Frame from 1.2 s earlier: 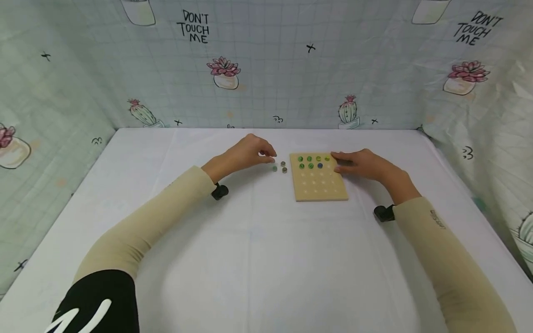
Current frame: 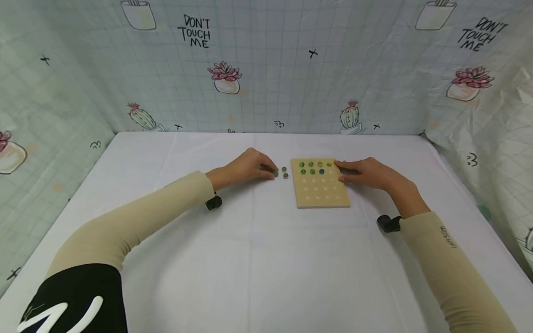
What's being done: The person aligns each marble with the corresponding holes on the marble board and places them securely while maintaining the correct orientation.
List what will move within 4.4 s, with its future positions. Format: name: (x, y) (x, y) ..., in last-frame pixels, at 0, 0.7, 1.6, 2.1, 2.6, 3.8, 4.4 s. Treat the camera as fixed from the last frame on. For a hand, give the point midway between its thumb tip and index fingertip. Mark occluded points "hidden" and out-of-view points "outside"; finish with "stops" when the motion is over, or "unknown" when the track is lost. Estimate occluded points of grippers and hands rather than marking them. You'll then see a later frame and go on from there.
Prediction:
brown glass marble: (286, 176) (286, 175) (288, 170) (293, 168) (306, 167) (327, 164) (333, 167)
left hand: (275, 176) (284, 175) (285, 172) (292, 169) (306, 169) (326, 166) (333, 170)

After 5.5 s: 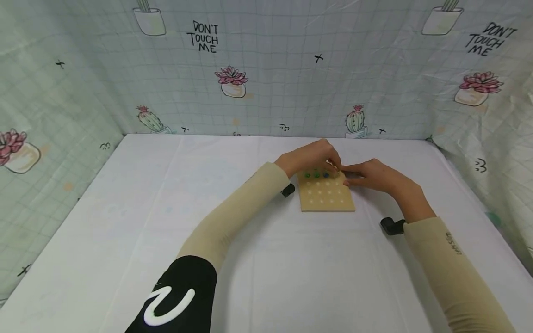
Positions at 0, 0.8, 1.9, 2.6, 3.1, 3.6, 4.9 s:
left hand: (338, 174) (339, 177) (292, 168) (293, 174) (291, 175) (292, 175) (296, 175)

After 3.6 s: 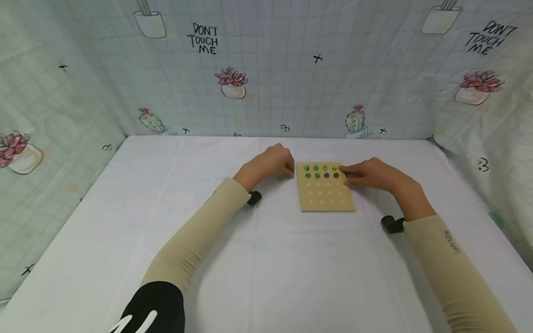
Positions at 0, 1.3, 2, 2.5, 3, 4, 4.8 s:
brown glass marble: hidden (298, 173) (297, 175) (299, 173) (303, 173) (310, 179) (310, 181)
left hand: (292, 176) (296, 175) (297, 178) (298, 176) (301, 176) (309, 181) (311, 184)

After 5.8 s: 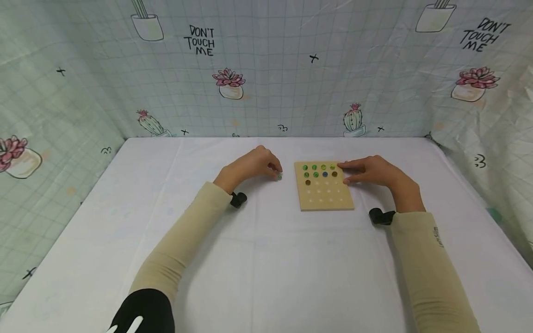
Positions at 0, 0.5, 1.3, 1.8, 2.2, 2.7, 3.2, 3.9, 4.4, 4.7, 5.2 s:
pale green glass marble: (280, 176) (280, 176) (280, 178) (283, 178) (296, 173) (304, 173) (311, 175) (316, 174) (318, 177) stops
left hand: (278, 177) (279, 179) (279, 180) (282, 178) (295, 175) (303, 176) (310, 177) (316, 177) (319, 181) stops

